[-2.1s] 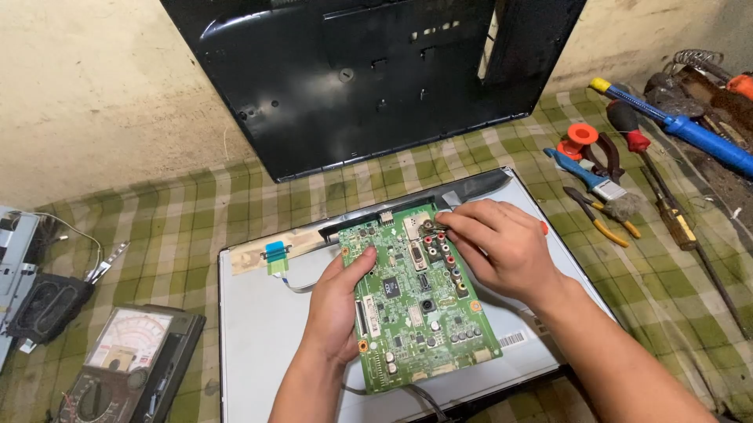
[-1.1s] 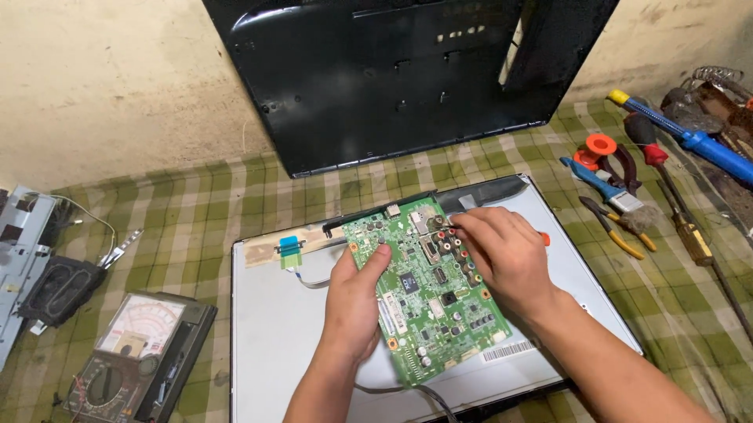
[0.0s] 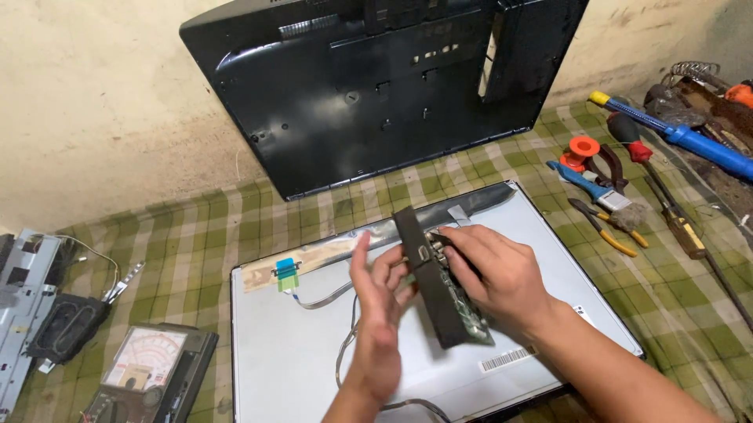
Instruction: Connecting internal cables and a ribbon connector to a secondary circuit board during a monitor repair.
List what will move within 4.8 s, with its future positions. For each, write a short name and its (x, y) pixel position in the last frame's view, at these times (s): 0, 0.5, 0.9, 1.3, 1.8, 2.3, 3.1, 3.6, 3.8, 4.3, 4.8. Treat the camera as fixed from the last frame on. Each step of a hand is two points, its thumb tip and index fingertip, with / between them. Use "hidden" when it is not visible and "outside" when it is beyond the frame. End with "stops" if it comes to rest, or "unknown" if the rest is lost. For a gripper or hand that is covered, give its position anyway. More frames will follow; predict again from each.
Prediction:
green circuit board with black side bracket: (442, 280) (425, 308) stops
left hand: (373, 330)/(369, 233) (375, 270)/(391, 256) (374, 281)/(386, 264) (374, 274)/(385, 264) (369, 274)/(384, 268) (364, 275)/(382, 263) stops
right hand: (450, 250)/(443, 231) (430, 271)/(417, 254) (430, 276)/(421, 264) (430, 270)/(420, 259) (431, 271)/(419, 258) (430, 272)/(421, 259) (431, 274)/(418, 265) (431, 275)/(418, 265) (430, 276)/(419, 264) (429, 275)/(418, 262) (432, 270)/(423, 259)

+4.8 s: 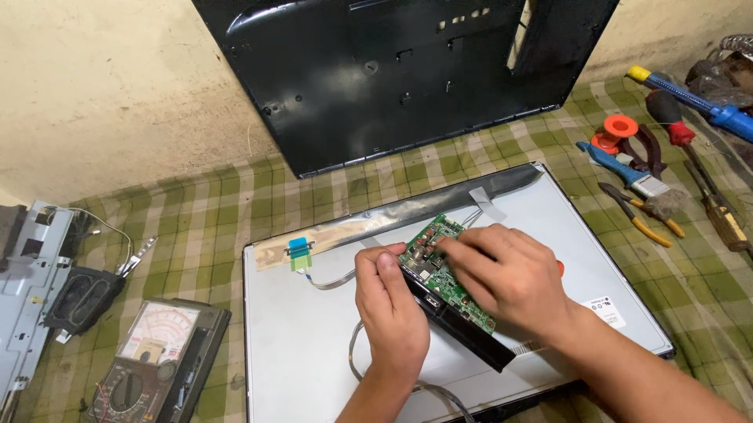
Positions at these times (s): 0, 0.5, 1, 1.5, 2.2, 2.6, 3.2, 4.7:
green circuit board with black side bracket: (447, 289) (448, 290) (448, 291) (446, 292) (446, 294) (446, 295) (453, 300) (467, 309)
orange and black utility knife: (559, 269) (565, 273) (563, 274) (560, 278) (558, 274) (559, 272) (553, 240) (564, 242)
left hand: (380, 260)/(400, 251) (381, 262)/(401, 254) (381, 262)/(401, 256) (380, 262)/(402, 255) (379, 262)/(402, 256) (378, 259)/(403, 254) (373, 250)/(407, 260) (384, 254)/(406, 271)

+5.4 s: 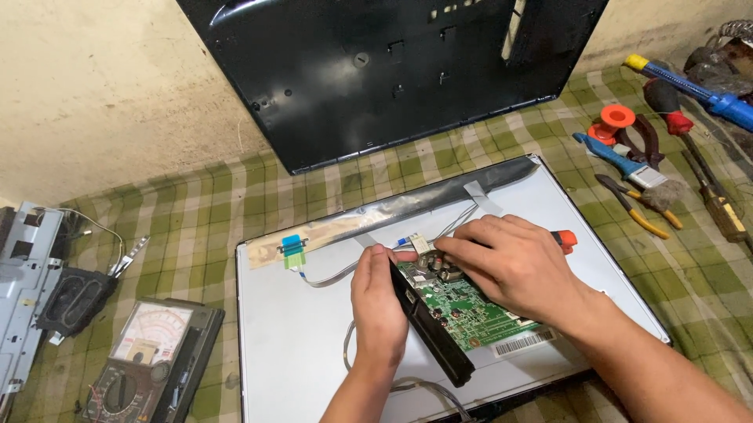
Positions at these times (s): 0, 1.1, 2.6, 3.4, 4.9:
orange and black utility knife: (561, 239) (544, 228) (546, 237) stops

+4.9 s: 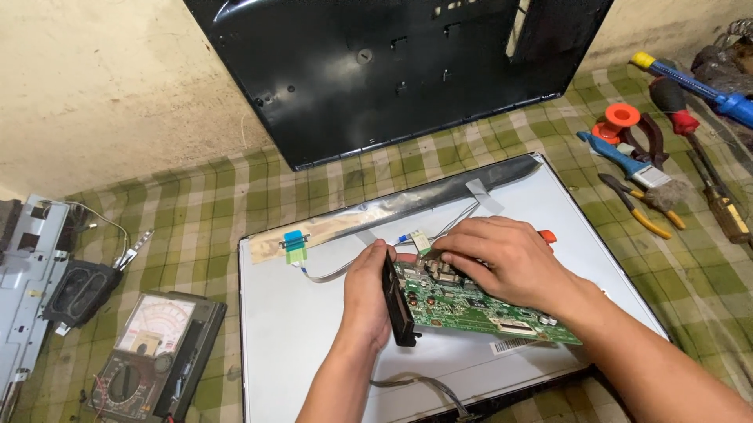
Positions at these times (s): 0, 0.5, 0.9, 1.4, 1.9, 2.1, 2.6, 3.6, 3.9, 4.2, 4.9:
green circuit board with black side bracket: (471, 309) (472, 306) (472, 305) (476, 307) (476, 307) (477, 309) (475, 311) (420, 281) (427, 286) (432, 289) (435, 288)
orange and black utility knife: (545, 236) (534, 227) (524, 220) (526, 219) (526, 219) (525, 216) (511, 217) (486, 217) (457, 227) (444, 229) (442, 230)
left hand: (381, 243)/(393, 257) (380, 233)/(397, 252) (408, 255)/(418, 263) (412, 255)/(418, 263) (408, 252)/(416, 260) (410, 255)/(416, 262) (405, 248)/(411, 254) (366, 243)/(412, 222) (369, 247)/(422, 224) (376, 254)/(422, 222) (395, 263)/(395, 216)
right hand: (444, 256)/(435, 247) (442, 251)/(436, 248) (443, 253)/(435, 251) (443, 254)/(436, 255) (444, 251)/(437, 251) (447, 255)/(440, 255) (449, 256)/(446, 236) (465, 228)/(467, 215) (472, 225)/(469, 228) (457, 233)/(451, 226) (451, 238)/(443, 226)

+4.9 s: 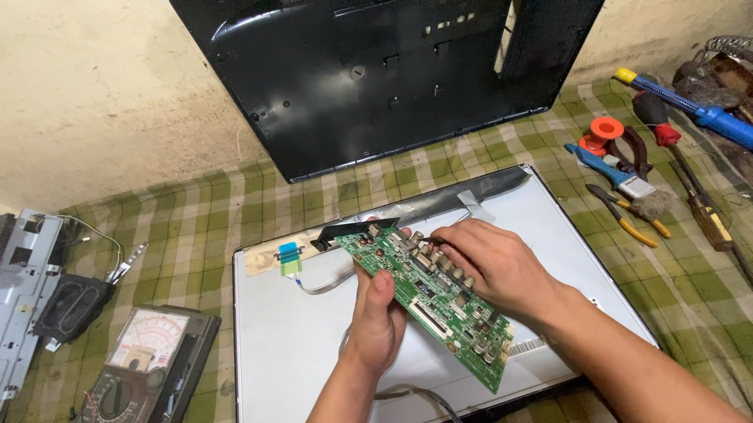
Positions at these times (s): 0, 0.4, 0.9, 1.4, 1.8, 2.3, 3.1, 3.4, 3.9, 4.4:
green circuit board with black side bracket: (427, 298) (430, 301) (429, 302) (428, 304) (425, 304) (423, 303) (424, 299) (435, 288) (441, 281) (443, 280)
orange and black utility knife: (433, 241) (441, 236) (437, 241) (434, 244) (433, 242) (431, 243) (535, 247) (541, 248) (541, 257) (543, 250)
left hand: (387, 274)/(388, 228) (388, 278)/(416, 238) (389, 280)/(407, 232) (386, 279)/(402, 234) (386, 276)/(400, 230) (383, 271)/(398, 233) (374, 271)/(398, 233) (414, 279)/(381, 218) (446, 298)/(378, 218) (449, 298)/(380, 217)
right hand: (442, 249)/(434, 237) (449, 245)/(441, 234) (447, 248)/(437, 238) (445, 251)/(435, 239) (445, 247)/(434, 237) (445, 251)/(433, 240) (441, 251)/(435, 235) (445, 244)/(438, 228) (446, 242)/(441, 221) (450, 241)/(441, 219)

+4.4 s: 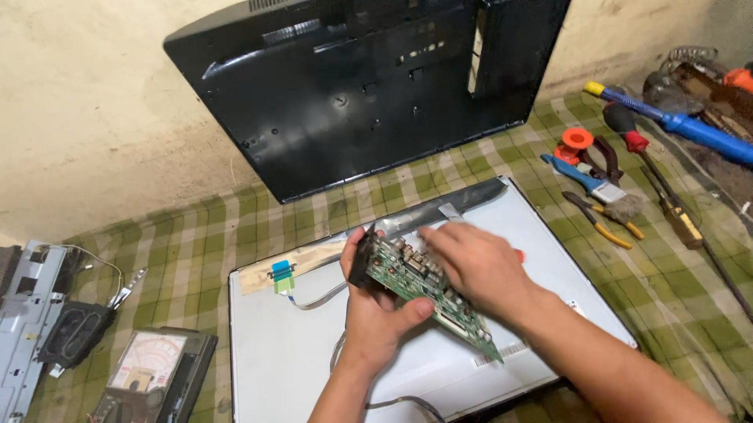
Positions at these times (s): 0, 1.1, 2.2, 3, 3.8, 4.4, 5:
green circuit board with black side bracket: (421, 289) (405, 279) (396, 295) stops
orange and black utility knife: (518, 256) (517, 261) (494, 246) stops
left hand: (425, 305)/(363, 232) (427, 304)/(346, 232) (389, 265)/(386, 247) (392, 254)/(378, 251) (396, 254)/(378, 251) (390, 260)/(381, 250) (391, 261)/(380, 251)
right hand: (431, 252)/(422, 232) (430, 258)/(410, 245) (415, 273)/(411, 266) (408, 279)/(418, 282) (412, 282)/(426, 286) (411, 275)/(416, 273) (409, 275)/(416, 270)

